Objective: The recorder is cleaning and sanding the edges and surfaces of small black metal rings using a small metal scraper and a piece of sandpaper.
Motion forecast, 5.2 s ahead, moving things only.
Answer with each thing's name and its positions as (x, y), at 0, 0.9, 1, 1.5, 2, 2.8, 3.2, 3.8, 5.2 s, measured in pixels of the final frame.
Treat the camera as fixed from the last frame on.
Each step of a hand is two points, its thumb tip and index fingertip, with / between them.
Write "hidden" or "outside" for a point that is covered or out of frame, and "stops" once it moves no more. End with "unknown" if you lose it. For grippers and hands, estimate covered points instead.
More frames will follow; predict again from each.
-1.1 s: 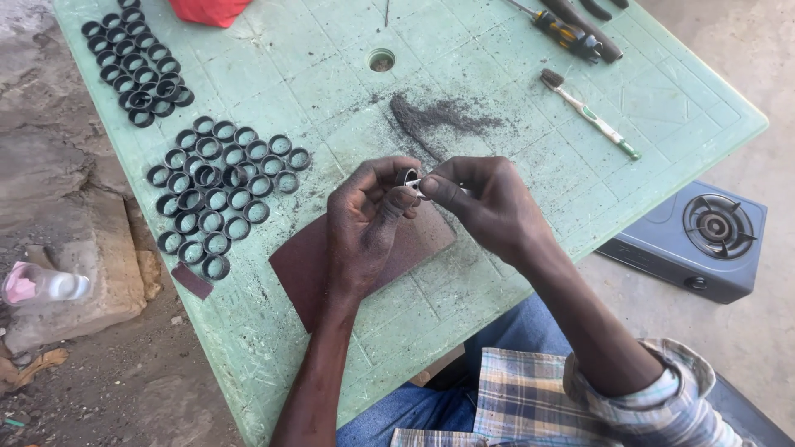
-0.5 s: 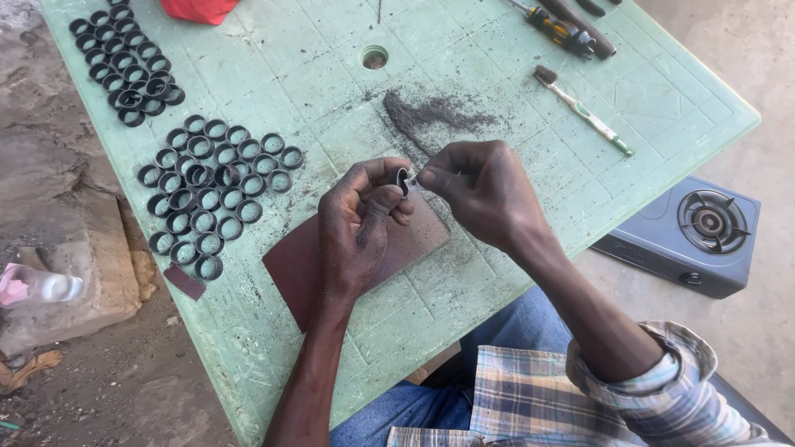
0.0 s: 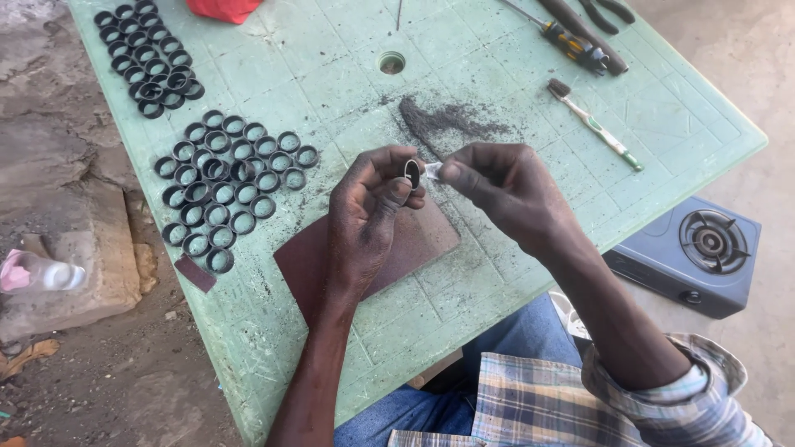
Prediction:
small black metal ring: (412, 173) (415, 179) (414, 175) (421, 179) (425, 185) (425, 187) (425, 186) (424, 186) (413, 177)
small flat metal scraper blade: (432, 170) (421, 171) (426, 166) (430, 183) (431, 185) (431, 188) (431, 177) (436, 189) (407, 187)
left hand: (408, 177)/(414, 160) (409, 182)/(422, 170) (413, 186)/(414, 170) (428, 192)/(421, 162) (420, 186)/(429, 180) (428, 191)/(426, 171) (418, 184)/(430, 175) (431, 193)/(425, 167) (414, 199)/(404, 167)
right hand: (442, 177)/(443, 187) (434, 170)/(436, 171) (436, 168)/(442, 177) (436, 184)/(443, 197) (442, 171)/(441, 176) (442, 184)/(446, 189) (445, 173)/(449, 178) (441, 186)/(447, 196) (431, 193)/(436, 187)

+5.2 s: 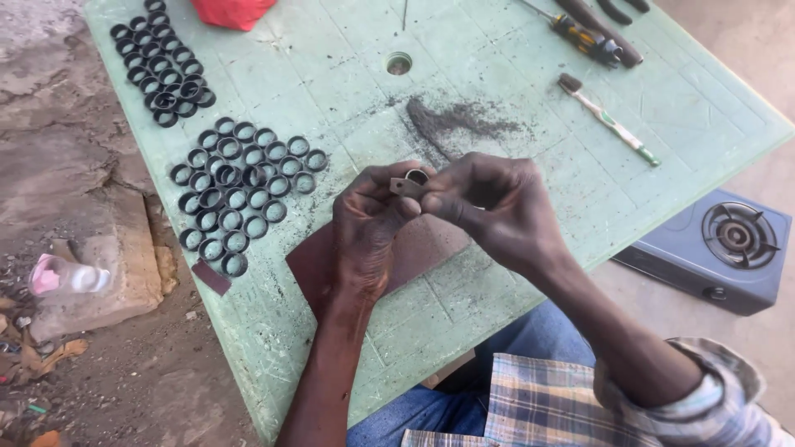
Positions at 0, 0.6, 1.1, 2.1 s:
small flat metal scraper blade: (410, 189) (426, 186) (444, 186) (433, 155)
left hand: (417, 201)/(408, 170) (406, 197)/(390, 166) (424, 208)/(406, 178) (409, 200)/(391, 166)
right hand: (434, 195)/(439, 188) (441, 201)/(442, 189) (462, 203)/(453, 196) (442, 183)/(450, 185)

